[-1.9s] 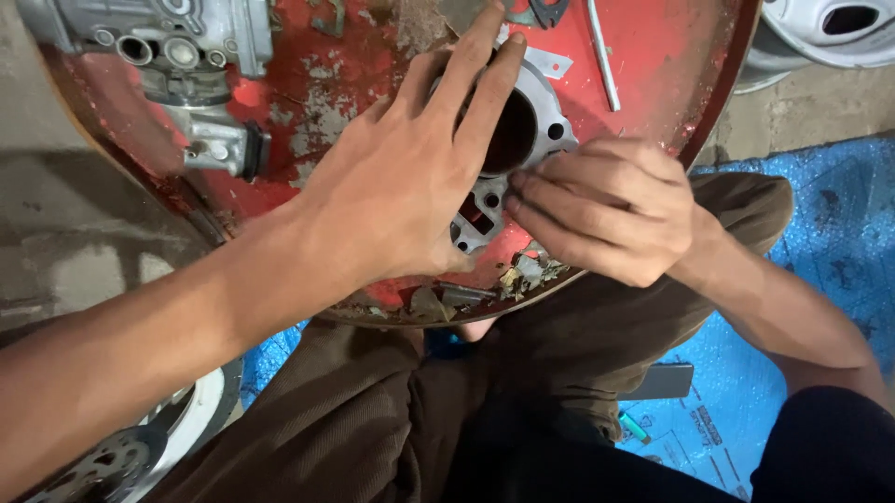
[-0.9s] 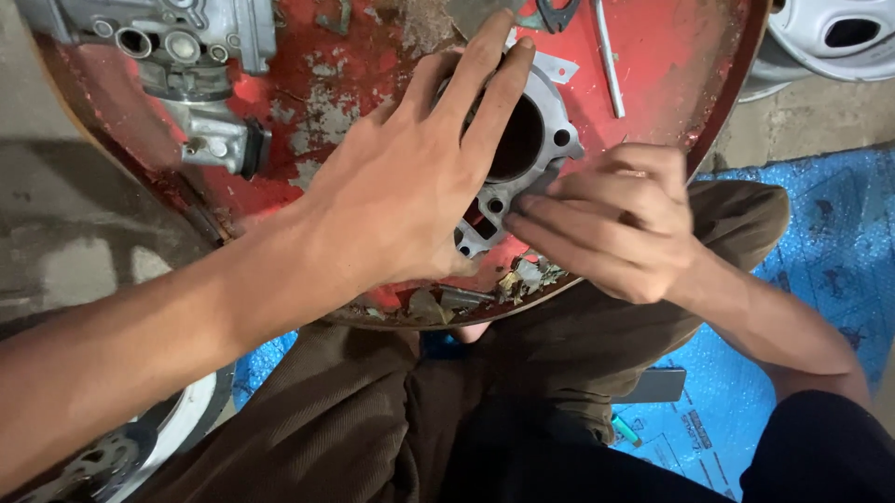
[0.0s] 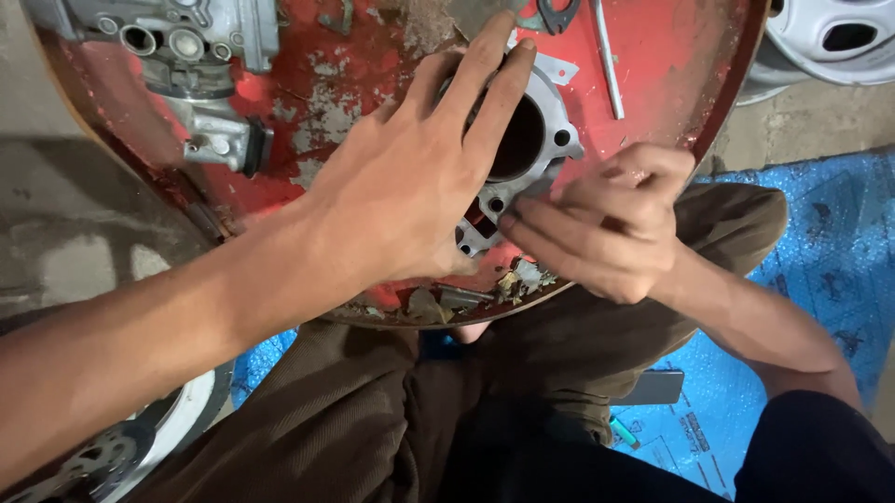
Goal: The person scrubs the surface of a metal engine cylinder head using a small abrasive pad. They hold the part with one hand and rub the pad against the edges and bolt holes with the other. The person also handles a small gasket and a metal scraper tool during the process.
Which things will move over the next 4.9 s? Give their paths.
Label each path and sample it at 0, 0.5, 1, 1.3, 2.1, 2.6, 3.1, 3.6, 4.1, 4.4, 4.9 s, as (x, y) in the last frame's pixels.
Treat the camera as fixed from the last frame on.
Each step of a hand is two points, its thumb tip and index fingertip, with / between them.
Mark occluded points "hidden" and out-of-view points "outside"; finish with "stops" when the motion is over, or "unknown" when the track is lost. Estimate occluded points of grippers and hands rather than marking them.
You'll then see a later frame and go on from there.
small folded grey abrasive pad: (512, 210) (512, 211) (510, 215) (509, 216) (519, 206) (516, 206) (515, 209) (524, 210) (519, 207) (544, 177) (645, 168)
left hand: (495, 252)/(521, 42) (482, 250)/(521, 43) (487, 248)/(521, 43) (490, 253)/(517, 44) (498, 241)/(519, 45) (447, 226)/(517, 49) (459, 235)/(515, 46) (470, 241)/(519, 49) (464, 234)/(520, 50) (462, 259)/(518, 45) (375, 208)/(562, 128)
right hand: (512, 208)/(495, 223) (515, 200)/(492, 211) (507, 216)/(493, 221) (506, 210)/(492, 219) (527, 187)/(505, 208) (540, 199)/(512, 214) (523, 203)/(498, 214) (537, 209)/(505, 217) (543, 201)/(521, 206) (609, 284)/(600, 172) (629, 171)/(642, 165)

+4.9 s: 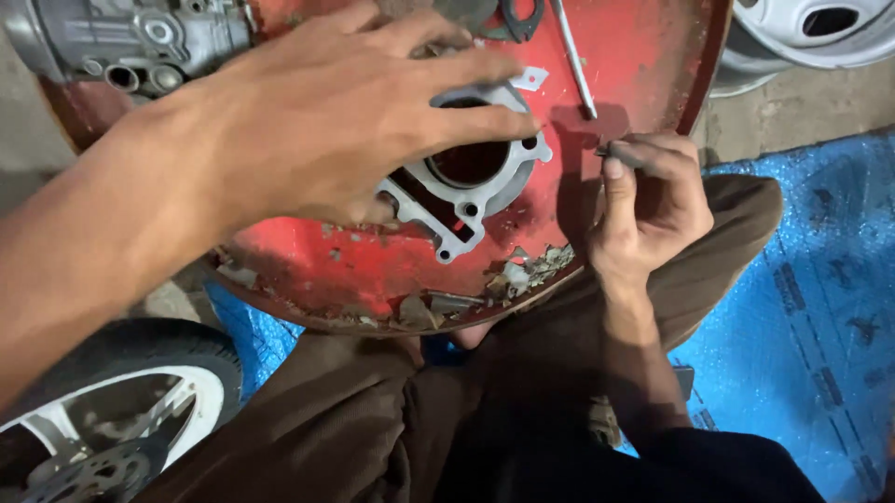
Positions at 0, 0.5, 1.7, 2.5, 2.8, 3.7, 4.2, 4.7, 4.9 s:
grey metal engine cylinder block: (464, 158) (467, 154) (434, 177) (421, 173) stops
small folded grey abrasive pad: (622, 155) (629, 148) (558, 174) (496, 201) (495, 200) (494, 205) (495, 203) (498, 194) (503, 191)
left hand: (355, 205)/(530, 117) (472, 172)/(515, 57) (502, 163)/(464, 79) (471, 125)/(468, 61) (477, 126)/(467, 65) (478, 122)/(464, 72) stops
right hand: (607, 159)/(619, 153) (617, 154)/(630, 145) (559, 188)/(561, 180) (495, 198)/(484, 206) (502, 190)/(483, 198) (506, 202)/(481, 207) (496, 206)/(480, 208) (501, 189)/(480, 200) (507, 190)/(485, 193)

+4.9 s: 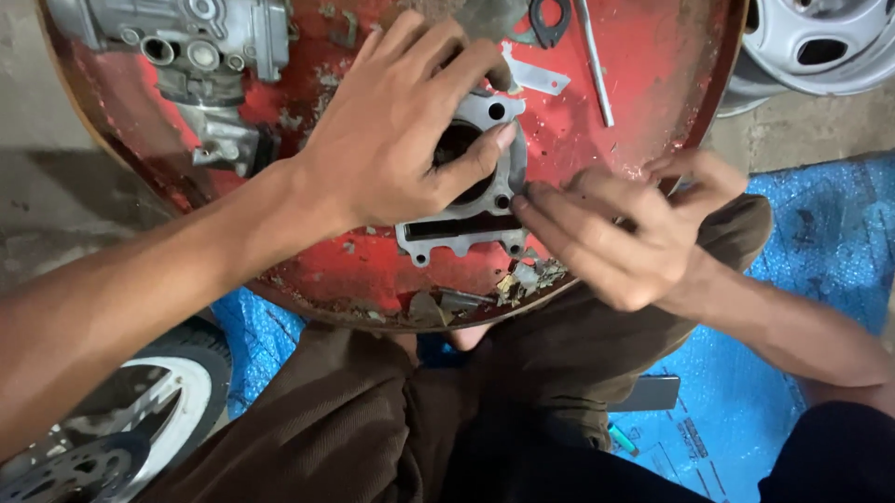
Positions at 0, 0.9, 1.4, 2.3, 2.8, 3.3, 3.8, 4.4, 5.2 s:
small folded grey abrasive pad: (526, 194) (530, 212) (623, 141) (531, 224) (536, 216) (536, 209) (534, 193) (525, 189) (525, 184)
left hand: (509, 130)/(498, 80) (510, 133)/(499, 83) (500, 124)/(498, 82) (484, 107)/(504, 74) (480, 106)/(502, 73) (481, 104)/(502, 81) (482, 101)/(502, 83) (479, 100)/(500, 86) (476, 106)/(496, 88)
right hand: (529, 194)/(510, 195) (569, 225)/(550, 184) (620, 139)/(628, 128) (529, 235)/(538, 218) (523, 231)/(545, 222) (514, 215)/(547, 222) (515, 195)/(543, 204) (512, 201)/(536, 207) (511, 195)/(546, 202)

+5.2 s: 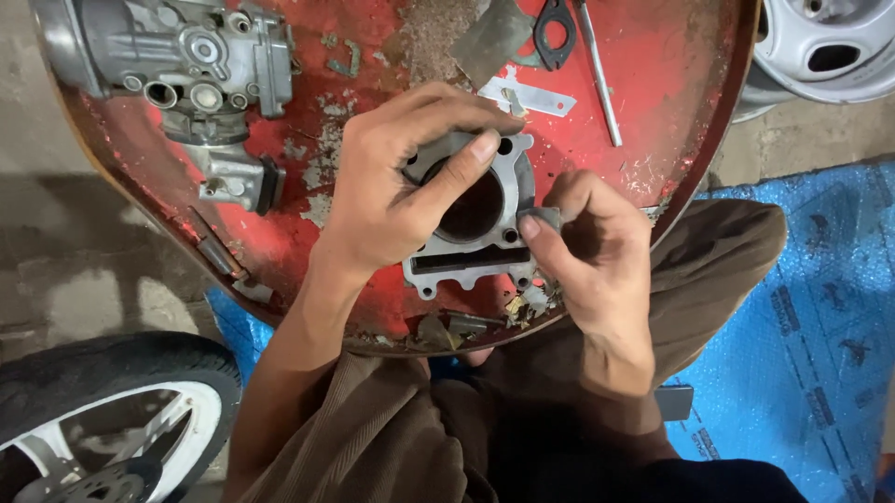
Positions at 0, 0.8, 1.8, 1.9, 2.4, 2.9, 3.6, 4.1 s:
grey metal engine cylinder block: (466, 208) (466, 212) (464, 211) (464, 210) (460, 209) (461, 204) (460, 209) (445, 205)
small folded grey abrasive pad: (540, 218) (546, 234) (541, 224) (539, 220) (539, 216) (534, 209) (548, 236) (506, 107)
left hand: (493, 151)/(513, 131) (493, 151)/(510, 135) (492, 149)/(510, 133) (490, 147)/(508, 131) (487, 147)/(503, 132) (487, 139)/(503, 128) (462, 127)/(486, 104) (403, 167)/(408, 163)
right hand: (525, 228)/(561, 237) (530, 239)/(556, 245) (506, 268)/(541, 235) (501, 265)/(537, 232) (508, 280)/(533, 223) (475, 268)/(525, 220) (568, 235)/(548, 244) (518, 93)/(494, 106)

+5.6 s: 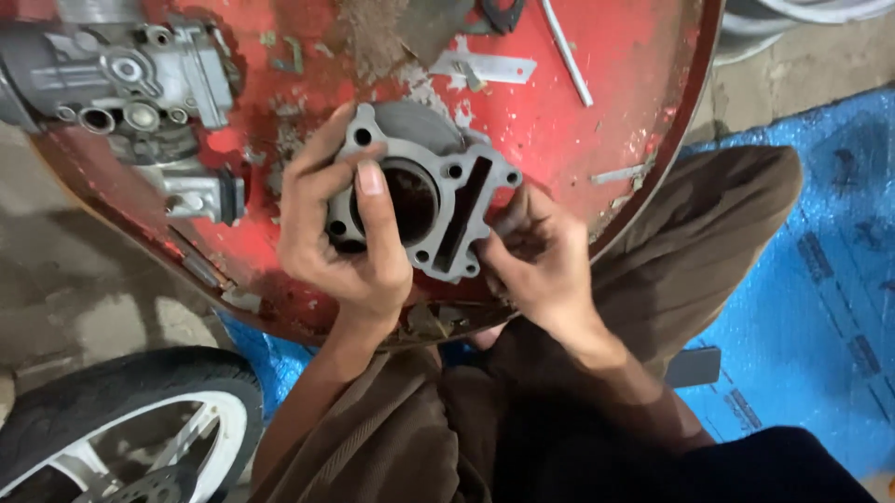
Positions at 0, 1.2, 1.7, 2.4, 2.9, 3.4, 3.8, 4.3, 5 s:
small folded grey abrasive pad: (491, 235) (512, 203) (511, 208) (511, 206) (561, 183) (508, 197) stops
right hand: (484, 243)/(510, 244) (510, 201)/(508, 185) (494, 218)/(516, 232) (505, 211)/(529, 225) (541, 184)/(569, 198) (500, 199)/(528, 180) (506, 193)/(522, 225) (502, 193)/(518, 212) (505, 204)/(528, 214)

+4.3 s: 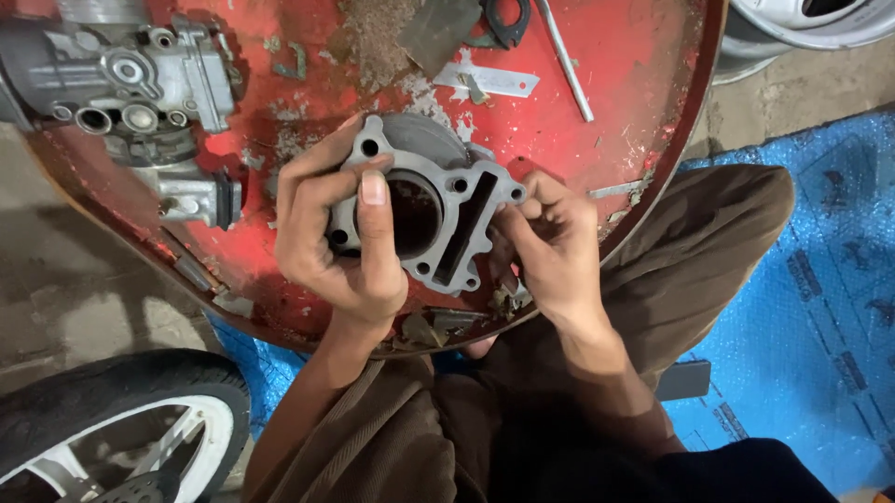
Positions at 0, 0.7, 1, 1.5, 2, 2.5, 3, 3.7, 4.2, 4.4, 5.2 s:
grey metal engine cylinder block: (418, 211) (417, 209) (418, 212) (418, 211) (420, 215) (416, 214) (412, 213) (408, 212) (409, 212) (406, 212) (401, 203)
small folded grey abrasive pad: (503, 214) (507, 214) (504, 213) (504, 215) (505, 219) (564, 206) (520, 214) (504, 214) (500, 216) (502, 213) (493, 216)
left hand: (380, 185)/(383, 170) (378, 183)/(384, 168) (382, 186)/(385, 175) (382, 186)/(384, 172) (383, 190)/(383, 182) (375, 186)/(380, 171) (373, 184)/(381, 169) (371, 181)/(375, 169) (371, 182)/(379, 171) (370, 183)/(377, 171) (361, 172)/(366, 161)
right hand: (503, 205)/(518, 225) (505, 217)/(528, 227) (502, 210)/(518, 220) (504, 211)/(516, 223) (505, 219)/(517, 226) (553, 216)/(574, 204) (505, 224)/(500, 209) (504, 233)/(491, 216) (493, 236)/(491, 227) (497, 225)/(502, 217) (484, 242)/(488, 224)

